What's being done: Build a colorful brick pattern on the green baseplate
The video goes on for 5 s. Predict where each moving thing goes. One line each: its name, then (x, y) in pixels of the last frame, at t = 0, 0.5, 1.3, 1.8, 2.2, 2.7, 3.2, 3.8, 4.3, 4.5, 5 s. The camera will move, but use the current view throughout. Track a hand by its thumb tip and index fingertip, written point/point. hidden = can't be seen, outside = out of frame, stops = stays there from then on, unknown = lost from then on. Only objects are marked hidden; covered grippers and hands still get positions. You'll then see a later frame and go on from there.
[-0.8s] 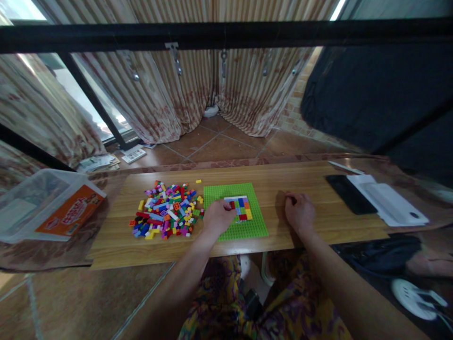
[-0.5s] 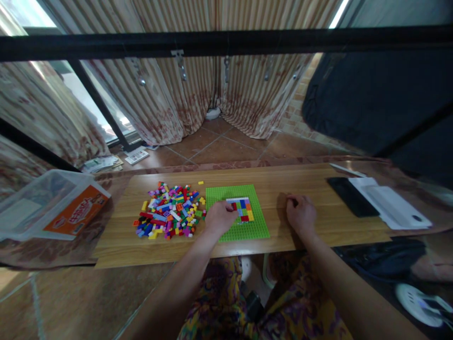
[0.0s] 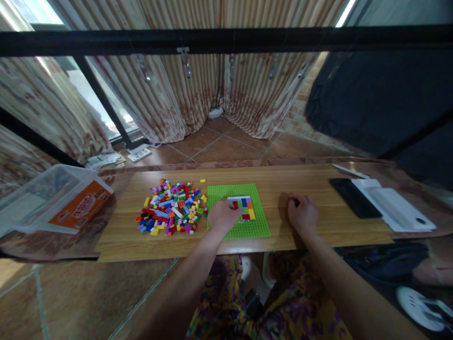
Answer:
left hand: (240, 210)/(237, 213) (241, 211)/(237, 214) (187, 232)/(189, 231) (158, 225)/(160, 222) (150, 224)/(152, 216) (158, 222)/(158, 216) (165, 219)/(159, 214) (170, 217)/(162, 210) (176, 217)/(178, 207) (175, 216)/(179, 207) (175, 210)/(177, 208)

